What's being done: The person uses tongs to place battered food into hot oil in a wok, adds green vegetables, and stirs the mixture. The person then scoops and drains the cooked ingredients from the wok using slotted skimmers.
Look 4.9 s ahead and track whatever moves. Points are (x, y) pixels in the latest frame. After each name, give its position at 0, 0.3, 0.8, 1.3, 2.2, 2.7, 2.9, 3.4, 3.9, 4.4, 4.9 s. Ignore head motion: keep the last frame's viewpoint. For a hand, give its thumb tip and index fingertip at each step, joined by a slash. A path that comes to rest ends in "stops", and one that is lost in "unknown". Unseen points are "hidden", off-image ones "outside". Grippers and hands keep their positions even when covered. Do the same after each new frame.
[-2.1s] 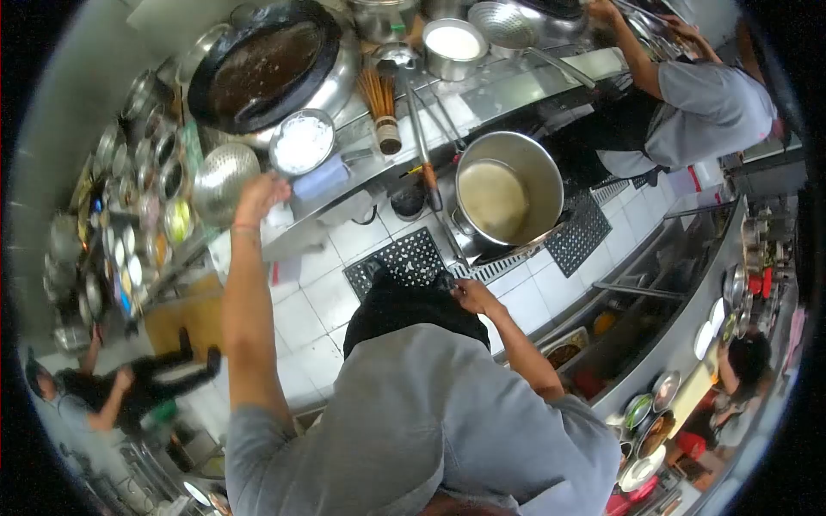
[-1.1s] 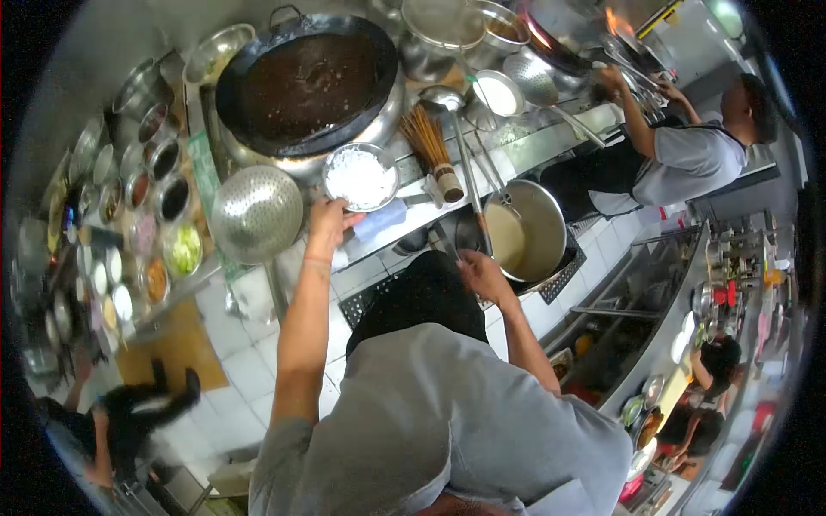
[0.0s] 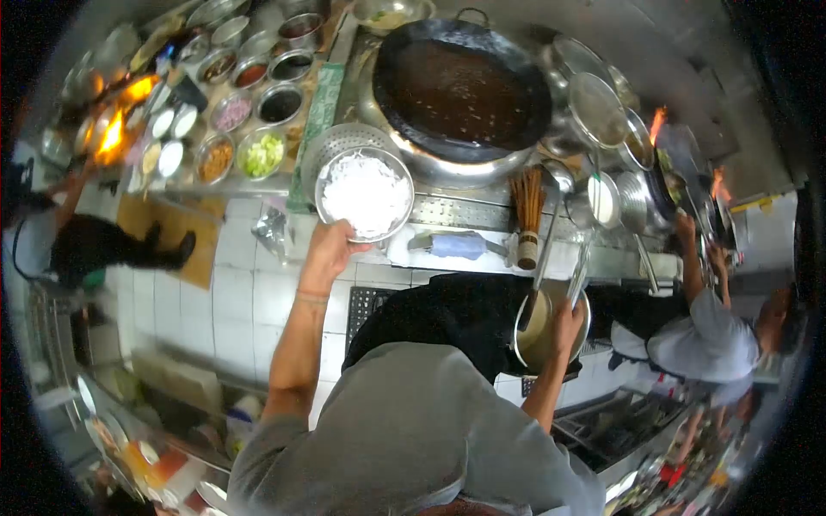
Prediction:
steel bowl of white starch: (364, 193) (347, 158) (354, 151) (351, 157) (365, 154) (351, 173) (343, 185) (345, 176) (360, 170) (361, 156) (372, 144)
metal tongs: (578, 276) (546, 263) (552, 250) (425, 151) outside (526, 14) (527, 44) (539, 61) (440, 125) (442, 102) outside
white battered food strips: (364, 193) (347, 160) (355, 151) (354, 156) (305, 35) (444, 54) (462, 73) (477, 85) (477, 85) (375, 119) outside
left hand: (353, 226)/(357, 208) (334, 196)/(335, 175) (342, 184)/(341, 160) (344, 186)/(338, 163) (354, 181)/(351, 161) (338, 204)/(338, 177) (331, 218)/(330, 189) (330, 211)/(334, 185) (346, 198)/(349, 170) (346, 187)/(349, 163) (359, 172)/(363, 149)
right hand: (565, 298)/(562, 296) (544, 285)/(539, 287) (553, 281)/(550, 273) (471, 181)/(478, 150) (569, 18)/outside (552, 27)/(563, 21) (547, 52)/(553, 46) (550, 77)/(567, 71) (491, 139)/(495, 114) (495, 113)/(497, 89) outside

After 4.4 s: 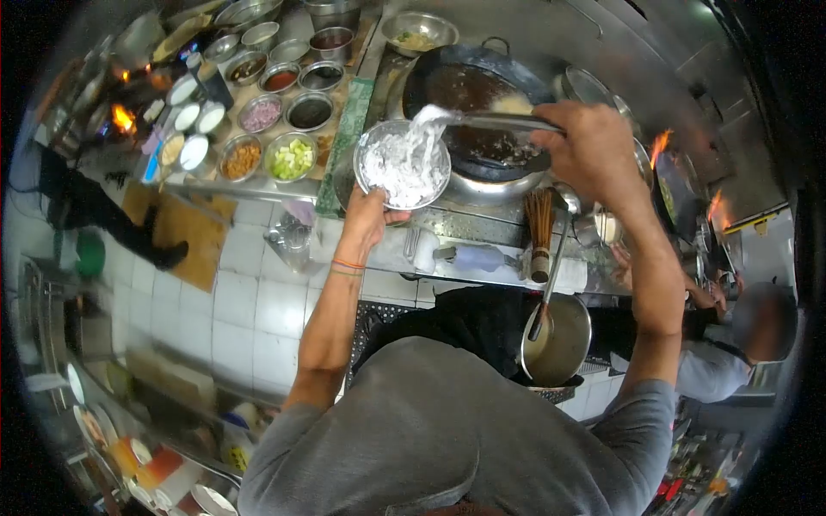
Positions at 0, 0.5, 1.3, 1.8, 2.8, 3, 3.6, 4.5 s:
steel bowl of white starch: (403, 165) (410, 155) (393, 161) (405, 162) (366, 185) (362, 190) (384, 176) (395, 182)
metal tongs: (497, 121) (599, 18) (473, 135) (458, 135) (531, 48) (521, 61) (531, 93) (530, 120)
white battered food strips: (423, 132) (497, 31) (395, 161) (402, 149) (476, 82) (473, 80) (481, 99) (481, 99)
left hand: (385, 193)/(387, 171) (395, 180)/(399, 160) (379, 192)/(383, 167) (384, 190)/(388, 166) (354, 213)/(350, 192) (351, 217)/(350, 198) (369, 203)/(369, 180) (382, 210)/(382, 189)
right hand: (540, 135)/(541, 115) (635, 45)/(639, 32) (516, 145)/(520, 128) (501, 146)/(503, 134) (551, 60)/(561, 56) (541, 69)/(550, 65) (555, 116)/(562, 101) (557, 135)/(562, 128)

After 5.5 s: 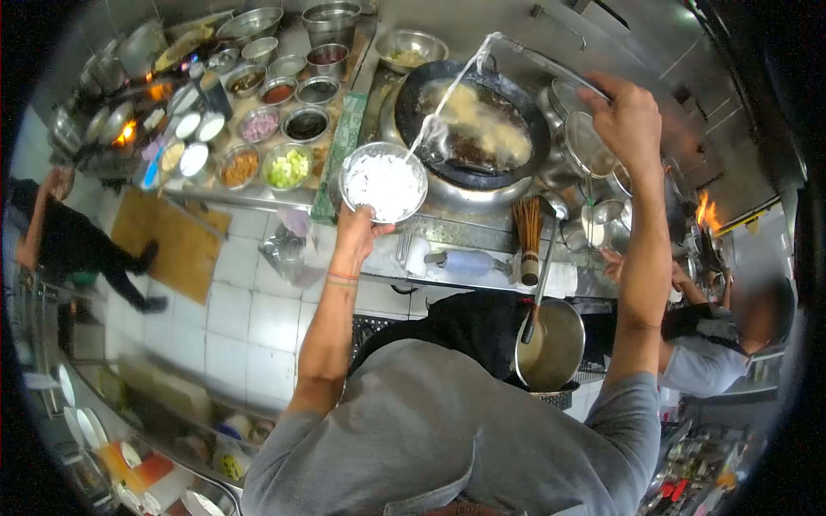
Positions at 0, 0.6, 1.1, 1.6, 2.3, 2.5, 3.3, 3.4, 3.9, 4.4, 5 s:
steel bowl of white starch: (383, 184) (365, 191) (390, 167) (389, 177) (405, 148) (402, 128) (414, 109) (418, 110) (374, 139) (364, 175) (377, 169)
metal tongs: (550, 64) (543, 89) (434, 184) (531, 68) (598, 23) (563, 63) (501, 103) (495, 104) (538, 103) (538, 113) (497, 134)
white battered food strips: (448, 97) (504, 99) (386, 169) (445, 105) (497, 70) (494, 93) (408, 115) (411, 113) (370, 142) (364, 178) (377, 172)
left hand: (373, 210)/(374, 189) (354, 218)/(353, 200) (374, 197)/(375, 179) (376, 201)/(375, 182) (387, 166)/(391, 154) (380, 153)/(385, 139) (392, 128)/(396, 112) (396, 128)/(401, 111) (358, 162)/(361, 142) (351, 195)/(354, 179) (361, 186)/(365, 167)
right hand: (584, 92)/(590, 79) (565, 99)/(573, 92) (480, 195)/(477, 177) (568, 89)/(575, 76) (627, 45)/(632, 41) (584, 75)/(594, 72) (532, 116)/(536, 105) (528, 122)/(536, 118) (554, 114)/(563, 116) (558, 130)/(568, 124) (533, 152)/(536, 136)

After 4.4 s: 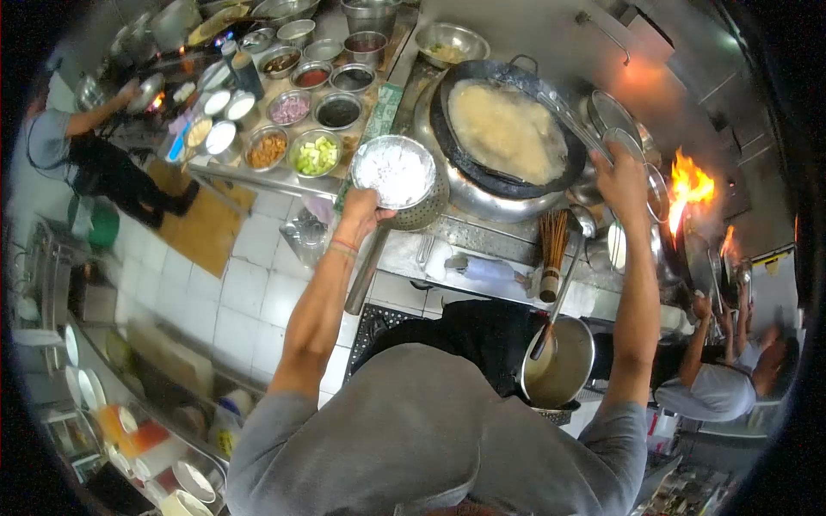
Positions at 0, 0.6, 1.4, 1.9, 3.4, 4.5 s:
steel bowl of white starch: (392, 172) (406, 167) (413, 174) (408, 181) (411, 186) (406, 208)
metal tongs: (578, 129) (535, 149) (562, 90) (549, 88) (575, 135) (567, 69)
white battered food strips: (392, 173) (406, 168) (473, 94) (408, 181) (411, 187) (521, 70)
left hand: (377, 190)/(382, 175) (388, 183)/(394, 164) (396, 197)/(402, 178) (394, 214)/(394, 190) (392, 200)/(401, 181) (391, 228)/(396, 207)
right hand: (597, 151)/(608, 144) (569, 172)/(574, 155) (591, 118)/(598, 106) (564, 105)/(576, 101) (602, 159)/(611, 152) (588, 82)/(604, 83)

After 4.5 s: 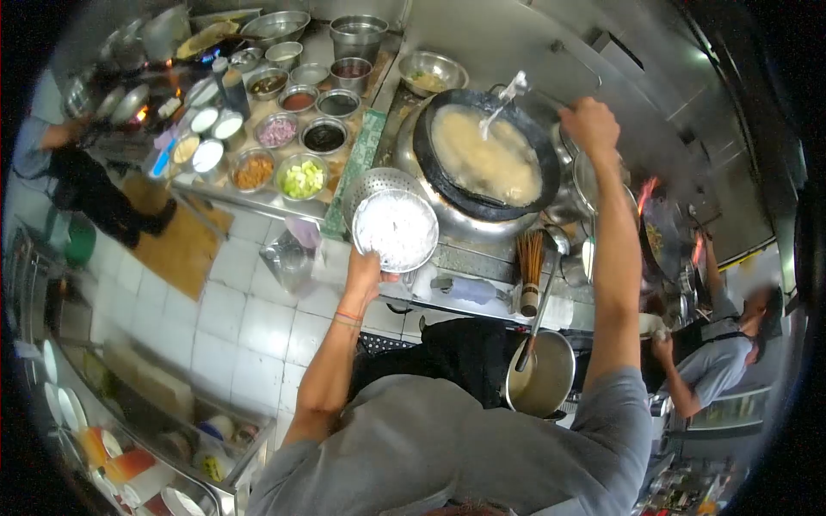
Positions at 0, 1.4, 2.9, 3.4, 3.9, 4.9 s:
steel bowl of white starch: (395, 231) (444, 194) (437, 198) (422, 207) (406, 211) (414, 198)
metal tongs: (547, 99) (643, 94) (495, 199) (556, 135) (532, 153) (519, 124)
white battered food strips: (505, 101) (564, 95) (440, 212) (506, 126) (406, 213) (466, 137)
left hand: (380, 250)/(384, 230) (426, 212)/(433, 201) (412, 218)/(415, 200) (410, 226)/(414, 207) (389, 233)/(393, 218) (398, 221)/(403, 204)
right hand: (566, 111)/(580, 111) (663, 130)/(669, 120) (526, 215)/(533, 209) (582, 157)/(584, 144) (549, 168)/(556, 165) (539, 140)/(546, 135)

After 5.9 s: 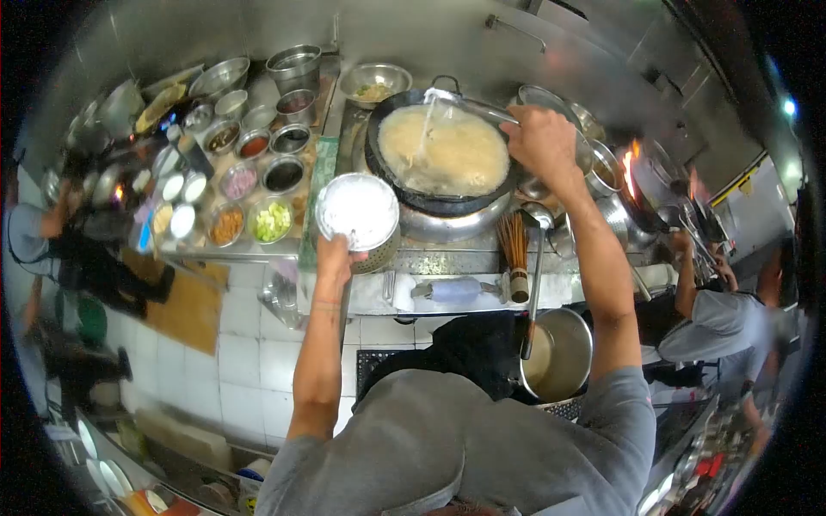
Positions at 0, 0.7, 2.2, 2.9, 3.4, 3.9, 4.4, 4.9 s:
steel bowl of white starch: (357, 212) (362, 228) (393, 207) (365, 220) (374, 202) (374, 210) (348, 235) (361, 234)
metal tongs: (480, 108) (441, 181) (400, 206) (474, 87) (419, 177) (471, 87) (486, 111) (460, 157)
white battered food strips: (427, 124) (363, 231) (392, 223) (448, 95) (380, 204) (396, 132) (436, 134) (421, 165)
left hand: (345, 234)/(347, 216) (348, 251)/(353, 236) (377, 237)/(373, 213) (353, 248)/(352, 230) (353, 231)/(350, 210) (360, 236)/(360, 215) (337, 261)/(336, 240) (342, 257)/(345, 240)
right hand: (510, 128)/(513, 121) (479, 187)/(480, 175) (441, 215)/(443, 204) (493, 92)/(503, 88) (458, 176)/(454, 165) (519, 102)/(519, 85) (511, 126)/(518, 115) (495, 170)/(499, 158)

